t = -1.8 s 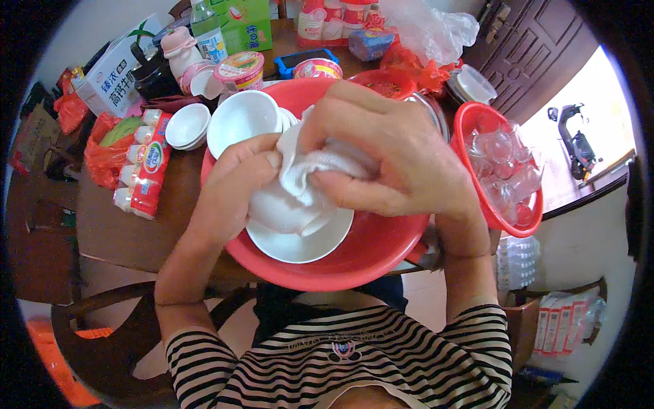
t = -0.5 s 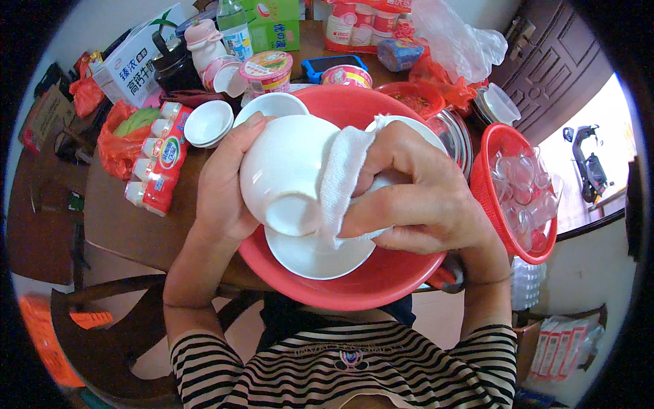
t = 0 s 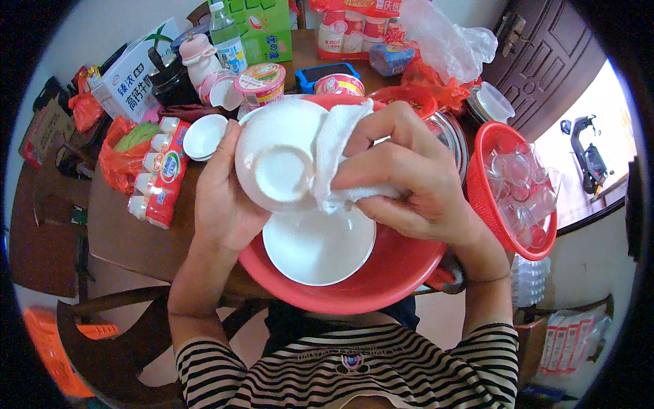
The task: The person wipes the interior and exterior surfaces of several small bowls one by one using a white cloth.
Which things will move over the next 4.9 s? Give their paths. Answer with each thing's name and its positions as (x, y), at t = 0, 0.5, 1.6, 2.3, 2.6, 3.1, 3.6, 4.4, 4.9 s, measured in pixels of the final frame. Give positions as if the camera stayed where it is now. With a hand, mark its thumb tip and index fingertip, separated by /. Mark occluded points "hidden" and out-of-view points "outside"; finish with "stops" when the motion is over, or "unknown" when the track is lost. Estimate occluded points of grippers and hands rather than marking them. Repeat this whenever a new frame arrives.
small white ceramic bowl: (286, 155) (289, 164) (305, 163) (291, 128) (312, 151) (282, 136) (289, 132) (295, 138) (342, 193)
white cloth: (340, 153) (357, 147) (364, 141) (341, 146) (386, 124) (337, 122) (343, 144) (349, 147) (373, 140)
left hand: (231, 124)/(274, 111) (209, 138)/(261, 113) (248, 165)/(282, 130) (223, 138)/(270, 113) (226, 140)/(276, 114) (217, 138)/(259, 112) (227, 136)/(266, 114) (224, 142)/(268, 115) (321, 231)/(337, 202)
right hand: (360, 196)/(340, 182) (376, 166)/(363, 140) (387, 162)/(372, 136) (348, 216)/(329, 207) (387, 145)/(386, 114) (360, 189)/(336, 173) (353, 218)/(343, 205) (354, 207)/(346, 195) (388, 170)/(379, 141)

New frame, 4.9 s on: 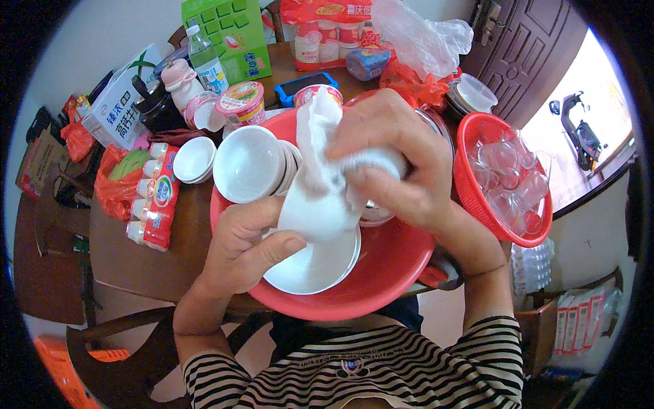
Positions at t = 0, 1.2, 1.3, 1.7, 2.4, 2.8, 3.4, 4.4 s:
small white ceramic bowl: (317, 204) (307, 192) (296, 185) (311, 195) (303, 232) (290, 237) (286, 258) (313, 241)
white cloth: (335, 151) (336, 151) (325, 163) (356, 151) (326, 194) (309, 207) (310, 212) (353, 194)
left hand: (300, 242)/(314, 213) (299, 234)/(310, 210) (297, 232)/(307, 211) (295, 257)/(308, 209) (312, 276)/(317, 231) (307, 274)/(317, 229) (310, 281)/(316, 232) (311, 287)/(317, 244)
right hand: (355, 178)/(340, 152) (348, 179)/(343, 153) (331, 222)/(323, 206) (361, 169)/(341, 121) (342, 237)/(334, 198) (327, 259)/(316, 221) (323, 246)/(303, 231) (342, 247)/(314, 158)

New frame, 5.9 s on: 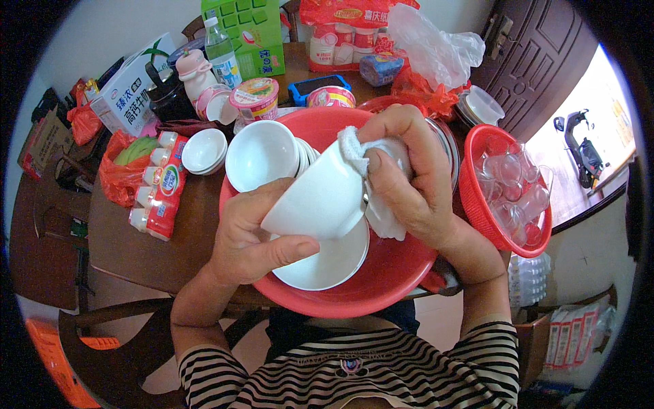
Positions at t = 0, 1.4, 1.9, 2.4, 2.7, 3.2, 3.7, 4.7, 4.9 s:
small white ceramic bowl: (319, 196) (326, 189) (313, 203) (331, 193) (315, 194) (310, 178) (294, 209) (297, 213) (313, 193)
white cloth: (376, 172) (380, 161) (351, 182) (382, 171) (342, 179) (384, 198) (329, 193) (340, 177) (368, 172)
left hand: (317, 251)/(323, 205) (318, 256)/(326, 199) (326, 258)/(332, 211) (324, 257)/(335, 216) (324, 252)/(332, 202) (297, 256)/(302, 182) (321, 255)/(321, 194) (313, 257)/(324, 200) (297, 250)/(312, 188)
right hand: (365, 182)/(368, 151) (383, 156)/(364, 129) (353, 228)/(335, 232) (375, 150)/(362, 127) (367, 213)/(349, 201) (372, 143)/(344, 122) (332, 240)/(330, 203) (356, 240)/(337, 227) (369, 177)/(368, 153)

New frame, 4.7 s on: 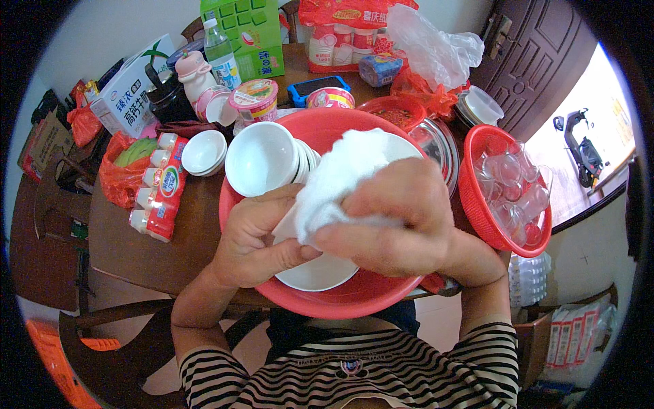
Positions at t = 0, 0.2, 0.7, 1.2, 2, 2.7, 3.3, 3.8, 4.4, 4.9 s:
small white ceramic bowl: (296, 215) (313, 194) (302, 189) (310, 186) (310, 186) (318, 196) (315, 219) (311, 193) (301, 185) (304, 189)
white cloth: (339, 179) (367, 174) (340, 179) (365, 186) (364, 186) (373, 193) (360, 194) (342, 184) (369, 194) (342, 164)
left hand: (313, 258)/(324, 201) (297, 251)/(312, 189) (306, 246)/(316, 190) (302, 240)/(309, 177) (301, 239)/(309, 179) (310, 251)/(319, 206) (315, 262)/(326, 226) (314, 248)/(323, 203) (293, 251)/(294, 187) (306, 245)/(312, 189)
right hand: (356, 241)/(337, 229) (368, 178)/(367, 154) (347, 225)/(344, 217) (369, 188)/(364, 172) (365, 190)/(364, 176) (370, 182)/(373, 173) (361, 205)/(358, 186) (347, 230)/(337, 230) (363, 177)/(358, 144) (353, 233)/(331, 218)

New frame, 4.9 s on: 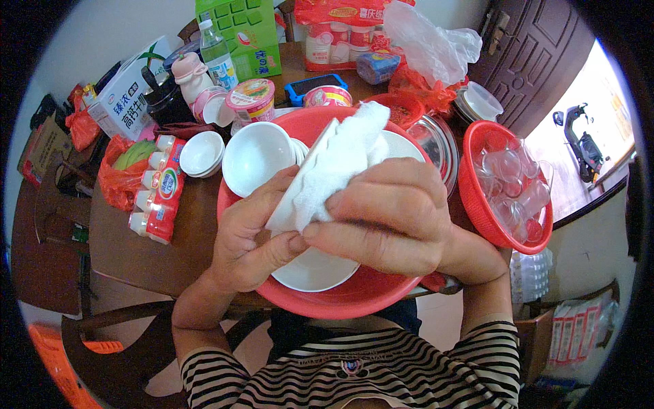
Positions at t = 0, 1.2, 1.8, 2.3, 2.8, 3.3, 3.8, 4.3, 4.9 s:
small white ceramic bowl: (301, 189) (319, 193) (320, 214) (326, 193) (288, 186) (314, 182) (302, 175) (291, 199) (298, 197)
white cloth: (339, 164) (376, 188) (360, 184) (393, 177) (324, 171) (374, 166) (372, 172) (311, 168) (319, 161)
left hand: (305, 245)/(310, 189) (305, 254)/(316, 194) (322, 259)/(332, 223) (310, 249)/(322, 205) (291, 216)/(304, 166) (298, 235)/(311, 177) (282, 238)/(290, 167) (306, 233)/(308, 169) (308, 245)/(316, 182)
right hand: (351, 234)/(328, 219) (368, 169)/(368, 148) (358, 220)/(357, 199) (378, 118)/(389, 103) (353, 216)/(338, 170) (362, 158)/(346, 121) (358, 169)/(341, 128) (341, 213)/(313, 199) (349, 219)/(324, 203)

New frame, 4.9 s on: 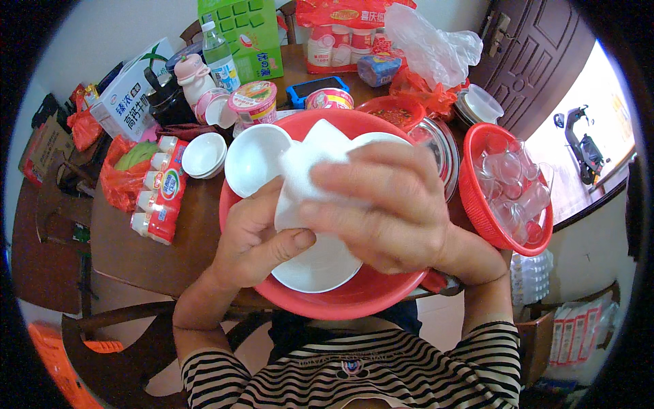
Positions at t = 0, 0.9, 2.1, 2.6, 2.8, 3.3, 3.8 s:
small white ceramic bowl: (296, 199) (295, 210) (315, 196) (300, 206) (319, 190) (298, 191) (306, 190)
white cloth: (317, 164) (317, 179) (361, 162) (321, 181) (367, 143) (318, 165) (335, 159)
left hand: (306, 246)/(314, 184) (303, 248)/(316, 197) (306, 258)/(324, 210) (291, 239)/(315, 194) (291, 235)/(316, 198) (288, 227)/(309, 185) (293, 230)/(313, 195)
right hand: (347, 221)/(321, 205) (340, 247)/(316, 238) (357, 185)/(345, 139) (347, 217)/(329, 189) (367, 169)/(343, 125) (353, 202)/(323, 172) (358, 185)/(334, 153)

